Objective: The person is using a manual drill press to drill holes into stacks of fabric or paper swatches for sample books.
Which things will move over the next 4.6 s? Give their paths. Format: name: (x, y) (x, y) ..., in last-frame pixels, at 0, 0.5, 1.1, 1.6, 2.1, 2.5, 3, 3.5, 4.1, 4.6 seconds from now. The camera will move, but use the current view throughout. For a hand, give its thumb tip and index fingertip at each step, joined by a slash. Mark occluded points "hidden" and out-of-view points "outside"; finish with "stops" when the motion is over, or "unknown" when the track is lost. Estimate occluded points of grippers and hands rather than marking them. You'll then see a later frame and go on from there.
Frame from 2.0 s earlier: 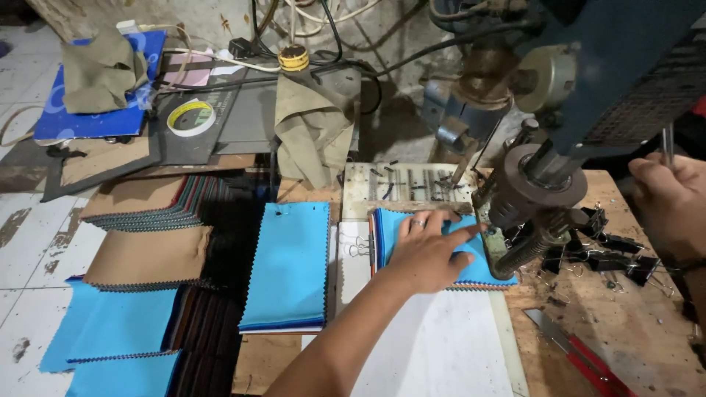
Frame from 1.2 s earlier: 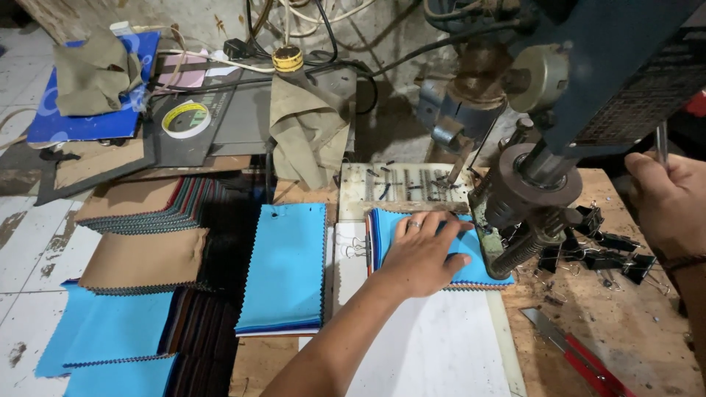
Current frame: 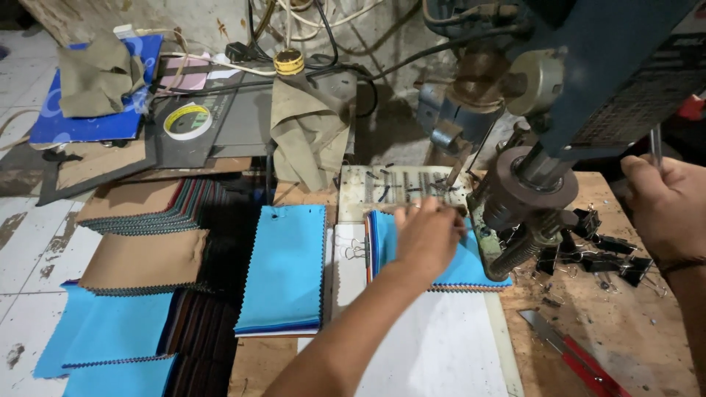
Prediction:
drill press feed lever with red knob: (656, 143) (652, 145) (650, 150) (649, 153) (646, 155) (644, 157) stops
left hand: (458, 232)/(458, 232) (456, 233)/(449, 230) (468, 260)/(469, 239) stops
right hand: (628, 156)/(641, 199) (628, 158)/(639, 203) (627, 154)/(645, 196) (632, 149)/(648, 191) (629, 156)/(638, 189) (618, 150)/(633, 188) (612, 143)/(627, 183) (606, 142)/(626, 182) (606, 155)/(634, 177) (608, 149)/(615, 164)

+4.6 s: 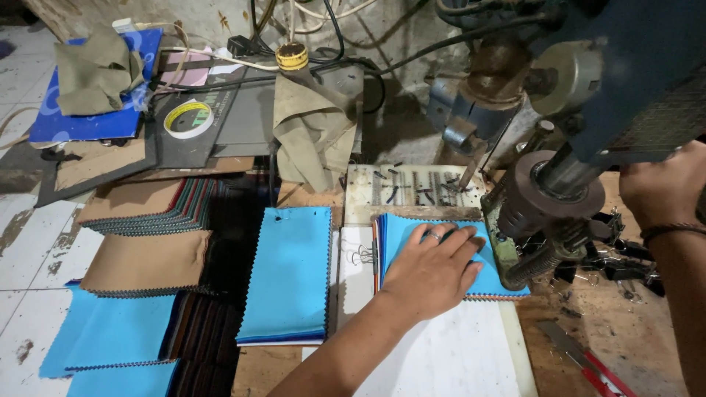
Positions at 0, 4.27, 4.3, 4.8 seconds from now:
clipped fabric swatch stack with blue and green faces: (450, 256) outside outside outside
drill press feed lever with red knob: (670, 157) outside stops
left hand: (480, 265)/(480, 242) outside outside outside

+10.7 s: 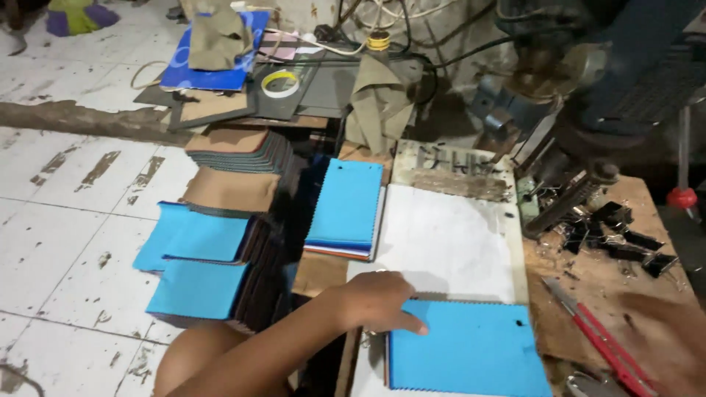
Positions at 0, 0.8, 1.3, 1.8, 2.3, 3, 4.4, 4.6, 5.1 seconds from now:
clipped fabric swatch stack with blue and green faces: (463, 347) (469, 356) (465, 357) (470, 371) (474, 383) (472, 297) (482, 305) stops
left hand: (425, 334)/(391, 316) outside/(434, 322) (425, 390)/(417, 383) (427, 361)/(394, 324) (434, 364)/(419, 325) (402, 313)/(435, 307) (543, 353)/(553, 313) (540, 365)/(552, 313) (531, 364)/(548, 319)

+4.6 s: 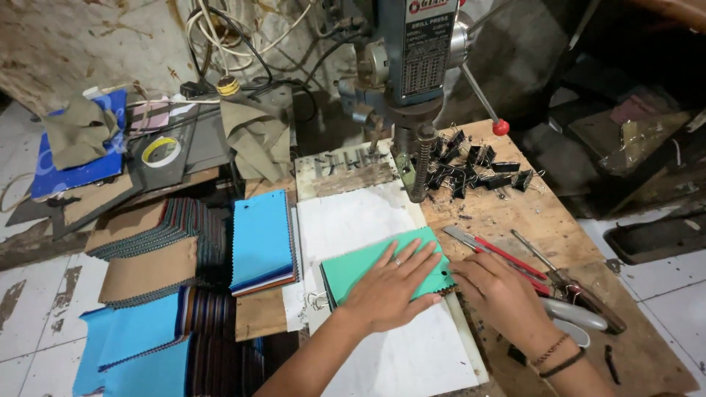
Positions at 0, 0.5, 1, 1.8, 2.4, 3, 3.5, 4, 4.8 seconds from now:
left hand: (440, 299)/(441, 253) (437, 301)/(442, 259) (378, 321)/(378, 303) (433, 304)/(443, 264) (343, 324)/(348, 292) (360, 274)/(328, 271) (363, 272)/(336, 265) (356, 265)/(332, 271) (355, 263)/(324, 279)
right hand: (456, 281)/(452, 265) (476, 285)/(451, 276) (452, 295)/(445, 276) (459, 294)/(446, 285) (453, 302)/(440, 284) (449, 301)/(441, 287) (447, 300)/(440, 286) (446, 299)/(439, 285) (340, 340)/(334, 314)

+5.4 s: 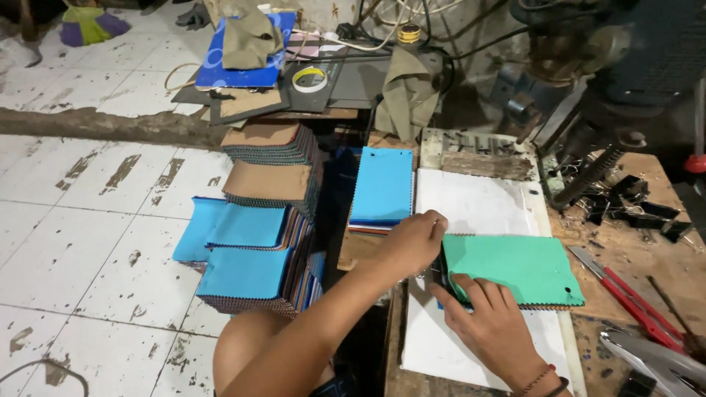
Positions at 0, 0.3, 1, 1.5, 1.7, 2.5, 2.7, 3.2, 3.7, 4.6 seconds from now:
clipped fabric swatch stack with blue and green faces: (510, 271) (506, 272) (505, 272) (505, 272) (505, 273) (505, 273) (504, 273) (503, 271) (502, 267) (504, 193)
left hand: (443, 225)/(442, 230) (406, 286)/(405, 291) (428, 306)/(427, 288) (436, 307)/(433, 289) (437, 308)/(434, 288) (448, 323)/(466, 295) (455, 320)/(457, 299) (452, 307)/(451, 287) (443, 294)/(455, 275) (454, 215)/(459, 194)
right hand: (450, 305)/(437, 288) (462, 306)/(441, 296) (452, 303)/(445, 288) (453, 308)/(445, 291) (454, 310)/(446, 293) (511, 313)/(508, 288) (577, 303)/(573, 281) (553, 323)/(554, 289) (552, 318)/(558, 287) (544, 231)/(565, 215)

